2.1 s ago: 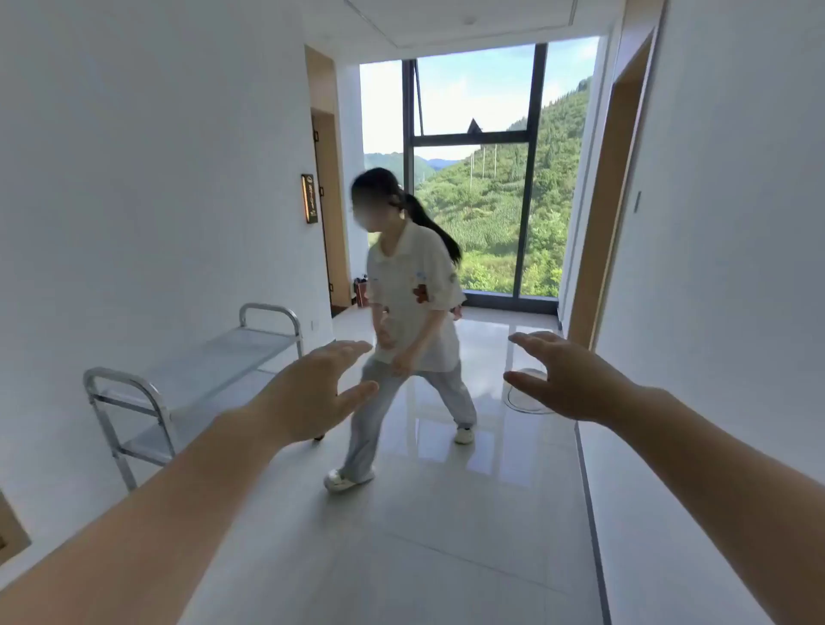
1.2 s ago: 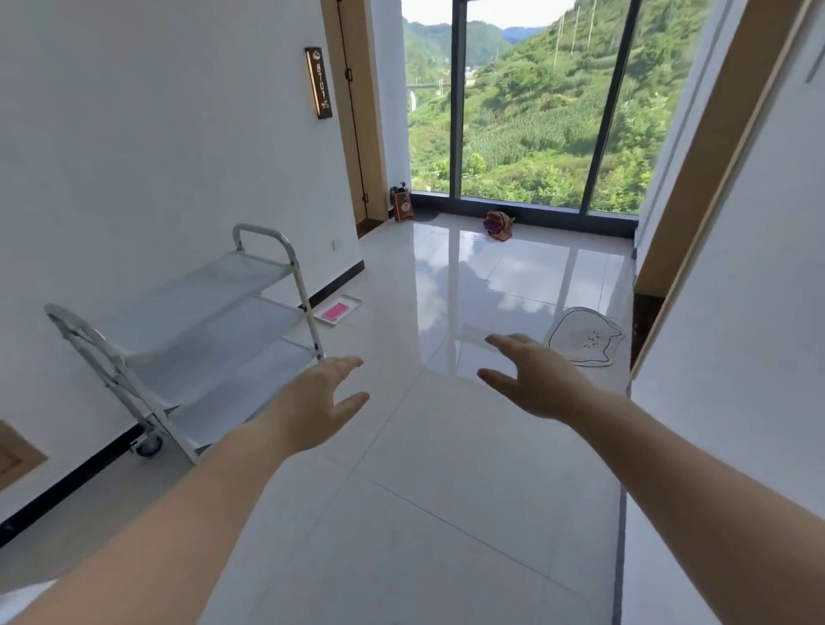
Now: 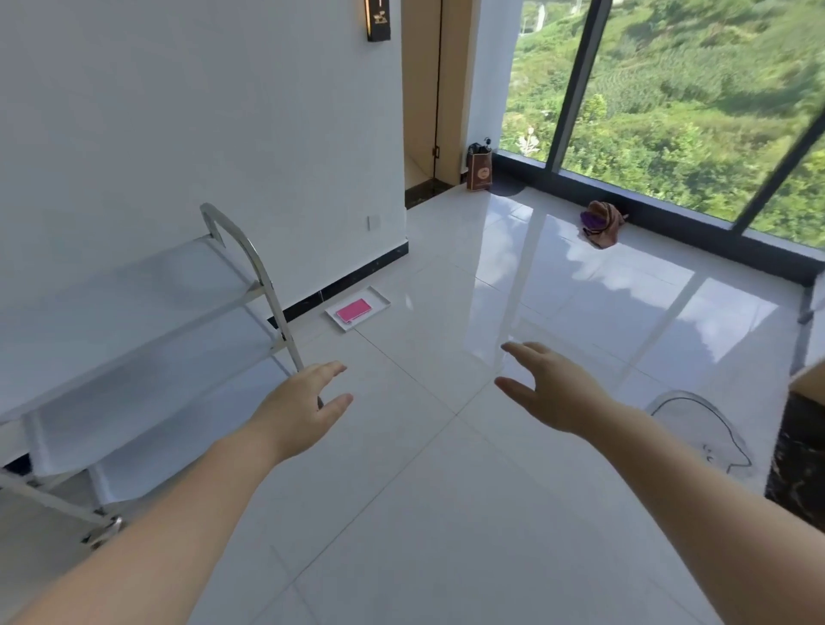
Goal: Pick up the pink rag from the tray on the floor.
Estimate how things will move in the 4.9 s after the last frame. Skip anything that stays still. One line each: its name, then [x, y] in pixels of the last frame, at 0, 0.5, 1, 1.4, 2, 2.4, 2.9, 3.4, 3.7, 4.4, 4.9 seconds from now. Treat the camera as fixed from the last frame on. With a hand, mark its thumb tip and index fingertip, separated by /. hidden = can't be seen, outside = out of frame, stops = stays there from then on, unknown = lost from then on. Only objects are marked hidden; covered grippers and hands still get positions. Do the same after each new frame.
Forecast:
pink rag: [353, 311] [353, 311] [353, 311] [353, 311] [353, 311] [353, 311] [353, 311] [353, 311] [353, 311] [352, 310] [322, 254]
left hand: [349, 392]/[346, 361] [357, 288]/[352, 273] [358, 227]/[353, 218] [374, 200]/[367, 195] [357, 186]/[347, 185] [331, 179]/[323, 179] [328, 200]/[322, 204] [335, 245]/[328, 247] [343, 287]/[334, 287] [342, 305]/[334, 304] [317, 256]/[308, 255]
right hand: [497, 377]/[503, 339] [441, 260]/[441, 241] [434, 212]/[434, 200] [429, 181]/[426, 173] [394, 161]/[385, 156] [362, 158]/[355, 155] [349, 183]/[341, 185] [355, 233]/[346, 237] [361, 281]/[354, 284] [358, 298]/[359, 301] [321, 243]/[318, 248]

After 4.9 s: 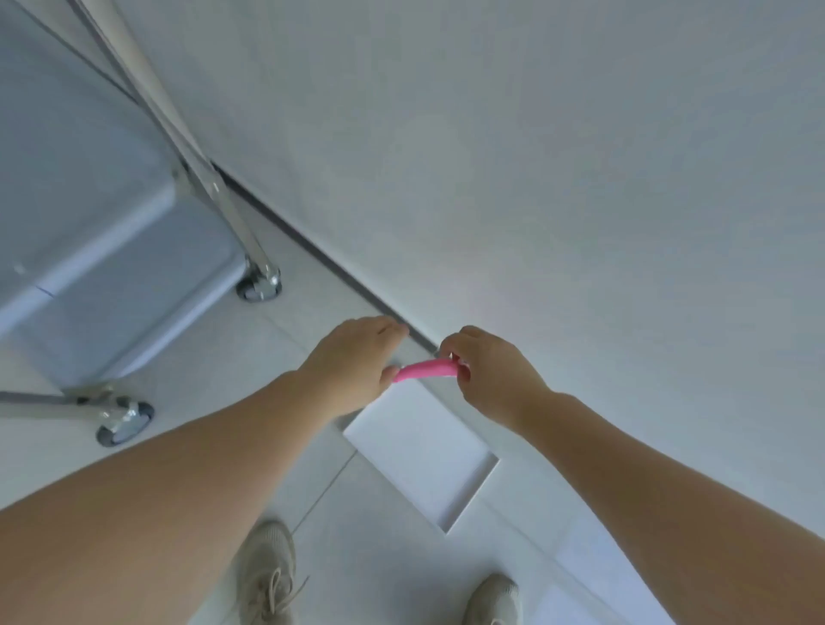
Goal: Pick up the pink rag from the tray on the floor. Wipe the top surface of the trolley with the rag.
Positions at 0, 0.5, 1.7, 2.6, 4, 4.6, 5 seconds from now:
pink rag: [427, 370] hidden hidden hidden hidden outside outside

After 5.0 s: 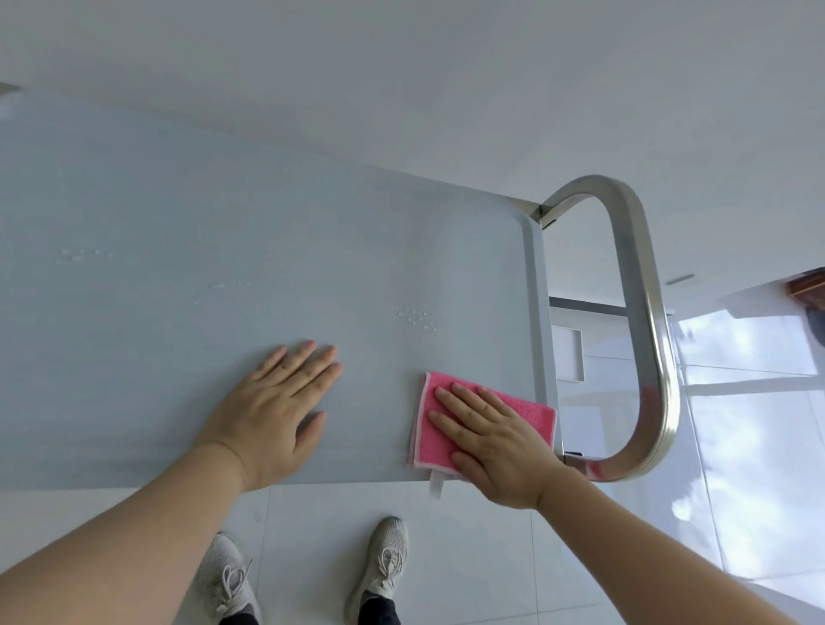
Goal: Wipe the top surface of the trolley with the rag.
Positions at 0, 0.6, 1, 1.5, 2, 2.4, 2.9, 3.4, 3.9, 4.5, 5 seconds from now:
pink rag: [482, 427] [515, 309] [513, 249] [458, 332] [425, 427] [421, 426] [424, 302] [447, 234] [377, 382] [371, 406] [305, 411]
left hand: [319, 411]/[326, 367] [324, 414]/[332, 370] [326, 409]/[334, 368] [323, 409]/[332, 366] [327, 405]/[333, 367] [253, 394]/[269, 361] [257, 393]/[275, 359] [256, 393]/[275, 359] [254, 394]/[273, 358] [126, 394]/[155, 367] [96, 391]/[134, 358]
right hand: [452, 450]/[432, 404] [486, 297]/[491, 260] [484, 232]/[493, 202] [422, 330]/[423, 286] [392, 448]/[382, 395] [387, 453]/[375, 402] [390, 300]/[385, 257] [415, 218]/[427, 186] [333, 384]/[342, 333] [330, 405]/[337, 352] [266, 432]/[262, 377]

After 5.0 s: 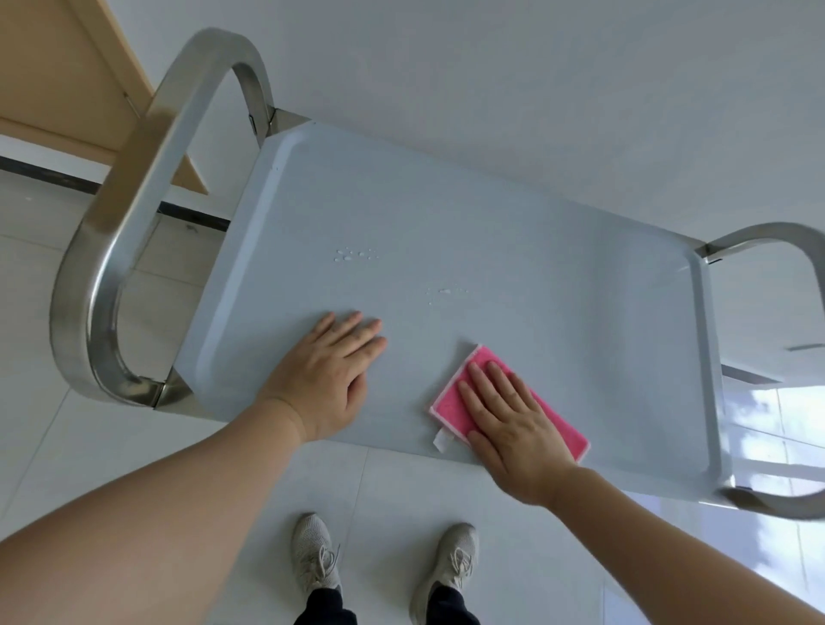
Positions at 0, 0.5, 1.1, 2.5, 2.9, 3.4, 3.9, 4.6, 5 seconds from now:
pink rag: [508, 416] [533, 285] [508, 226] [410, 398] [410, 291] [410, 191] [365, 259] [366, 242] [357, 182]
left hand: [360, 369]/[373, 345] [362, 366]/[376, 341] [361, 364]/[377, 340] [266, 340]/[271, 314] [271, 342]/[279, 319] [267, 346]/[278, 319] [263, 343]/[277, 309] [266, 337]/[277, 292] [258, 346]/[273, 315]
right hand: [472, 428]/[466, 379] [501, 277]/[498, 239] [478, 212]/[482, 176] [375, 414]/[357, 366] [373, 294]/[360, 251] [375, 181]/[371, 143] [320, 258]/[313, 215] [323, 237]/[315, 194] [316, 173]/[310, 134]

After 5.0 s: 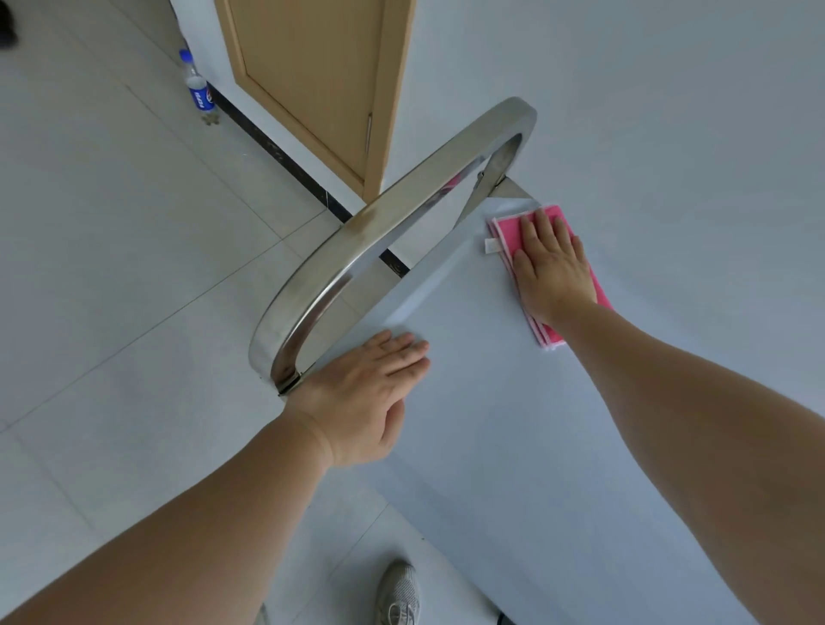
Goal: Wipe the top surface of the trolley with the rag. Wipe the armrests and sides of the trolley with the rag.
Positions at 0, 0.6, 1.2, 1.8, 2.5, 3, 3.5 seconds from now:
pink rag: [550, 274] [503, 255] [477, 300] [378, 453] outside outside outside
left hand: [401, 392]/[420, 363] [406, 386]/[432, 348] [286, 482]/[324, 473] outside outside/[187, 554] outside outside
right hand: [519, 249]/[528, 213] [463, 237]/[470, 199] [435, 285]/[440, 238] [319, 450]/[327, 380] outside outside/[300, 603] outside

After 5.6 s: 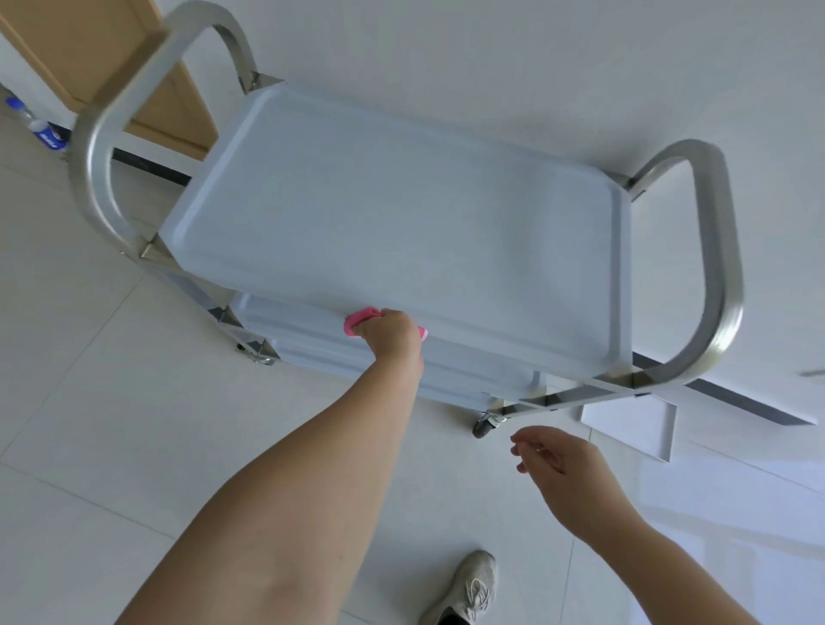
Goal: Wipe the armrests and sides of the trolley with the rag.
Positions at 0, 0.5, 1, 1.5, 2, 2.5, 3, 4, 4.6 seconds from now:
pink rag: hidden hidden [621, 408] [705, 464] [655, 379] [644, 367] [694, 309] [694, 200] [685, 152]
right hand: [521, 450]/[509, 449] [628, 469]/[623, 468] [711, 474]/[706, 458] [770, 488]/[742, 474] [673, 404]/[706, 377] [652, 384]/[668, 359] [714, 292]/[748, 284] [704, 204]/[738, 181] [675, 174]/[695, 170]

